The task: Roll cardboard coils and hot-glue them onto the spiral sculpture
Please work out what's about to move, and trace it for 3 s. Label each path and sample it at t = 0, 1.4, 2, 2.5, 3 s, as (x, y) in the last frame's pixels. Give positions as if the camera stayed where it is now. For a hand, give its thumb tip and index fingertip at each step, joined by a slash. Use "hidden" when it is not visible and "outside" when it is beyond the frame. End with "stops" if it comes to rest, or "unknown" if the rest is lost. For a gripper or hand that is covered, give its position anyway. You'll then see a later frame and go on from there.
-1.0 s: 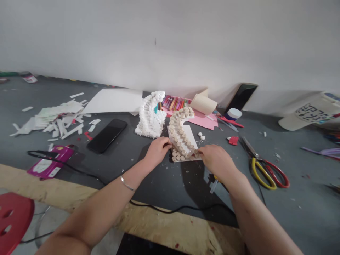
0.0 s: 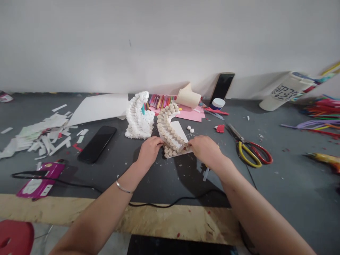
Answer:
left hand: (160, 144)/(163, 146) (160, 145)/(163, 148) (161, 148)/(166, 149) (159, 145)/(163, 146) (150, 137)/(144, 148)
right hand: (194, 146)/(192, 148) (195, 145)/(192, 148) (195, 145)/(193, 147) (194, 146)/(192, 148) (228, 137)/(230, 142)

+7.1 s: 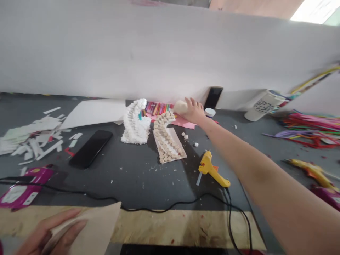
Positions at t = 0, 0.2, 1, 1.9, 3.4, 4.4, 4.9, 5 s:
beige paper sheet: hidden (122, 207) (173, 216) (181, 180) (180, 190) (177, 188) (190, 188) (193, 189)
yellow hot glue gun: (209, 168) (209, 168) (236, 182) stops
beige paper roll: (182, 108) (191, 109) stops
right hand: (182, 114)/(187, 99) (202, 141)/(200, 134) (241, 200)/(242, 182) (202, 188)/(197, 167) (203, 201)/(194, 197) (194, 186)/(198, 184) (197, 193)/(196, 189) (199, 194)/(198, 188)

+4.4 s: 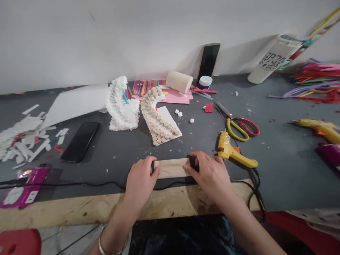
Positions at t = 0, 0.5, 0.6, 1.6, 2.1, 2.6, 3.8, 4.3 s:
beige paper sheet: (172, 169) (182, 167) (184, 168) (164, 161) (160, 165) (153, 159) (164, 165) (168, 169)
red and yellow scissors: (237, 124) (237, 124) (237, 124) (232, 120) (264, 115) hidden (213, 216) (212, 223)
left hand: (156, 166)/(156, 163) (177, 168)/(179, 172) (177, 168)/(179, 173) (165, 161)/(166, 158) (157, 160)/(157, 155) (150, 157)/(150, 150) (164, 164)/(164, 158) (168, 166)/(170, 160)
right hand: (189, 163)/(192, 161) (189, 171)/(188, 167) (191, 172)/(190, 166) (232, 129)/(234, 128) (252, 111)/(253, 113) unknown

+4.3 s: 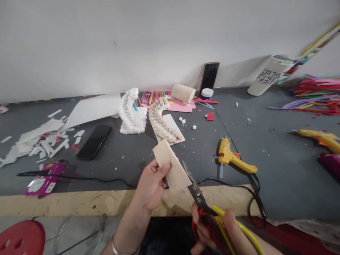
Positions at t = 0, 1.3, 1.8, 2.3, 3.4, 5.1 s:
beige paper sheet: (172, 166) (176, 169) (178, 141) (173, 137) (175, 142) (177, 147)
red and yellow scissors: (210, 215) (207, 207) (205, 170) (193, 161) (197, 159) hidden
left hand: (172, 162)/(174, 159) (178, 167)/(178, 161) (179, 140)/(179, 136) (174, 136)/(175, 132) (179, 142)/(179, 140) (181, 144)/(181, 144)
right hand: (230, 211)/(194, 225) (225, 201)/(192, 219) (208, 147)/(187, 169) (201, 144)/(181, 161) (210, 138)/(190, 161) unknown

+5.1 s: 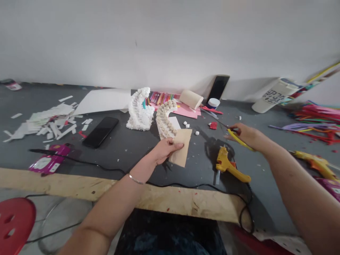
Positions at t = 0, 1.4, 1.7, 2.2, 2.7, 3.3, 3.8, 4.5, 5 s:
beige paper sheet: (181, 147) (180, 164) (182, 156) (176, 165) (175, 164) stops
left hand: (185, 145)/(184, 145) (190, 155)/(185, 159) (175, 155)/(174, 157) (165, 168)/(165, 170) (163, 165)/(161, 169) (164, 162)/(157, 167) (162, 162)/(160, 162) (165, 171)/(170, 170) (168, 166)/(166, 170)

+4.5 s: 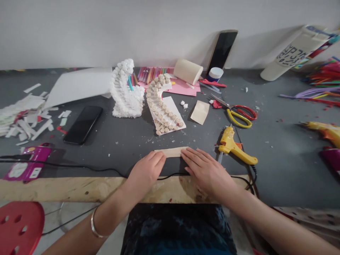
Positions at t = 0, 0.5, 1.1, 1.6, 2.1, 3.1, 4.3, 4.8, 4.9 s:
beige paper sheet: (172, 152) (171, 152) (171, 152) (171, 152) (172, 152) (173, 152) (174, 155) (182, 140) (185, 132)
left hand: (161, 162)/(167, 160) (164, 156)/(162, 161) (160, 155)/(158, 158) (158, 153)/(155, 158) (158, 152)/(153, 158) (165, 154)/(168, 152) (165, 153)/(162, 156) (170, 143)/(171, 145) (173, 135)/(176, 135)
right hand: (185, 167)/(179, 157) (182, 153)/(182, 155) (187, 152)/(187, 153) (186, 151)/(188, 152) (185, 150)/(191, 152) (184, 150)/(183, 153) (186, 151)/(186, 152) (195, 139)/(191, 141) (200, 132)/(192, 131)

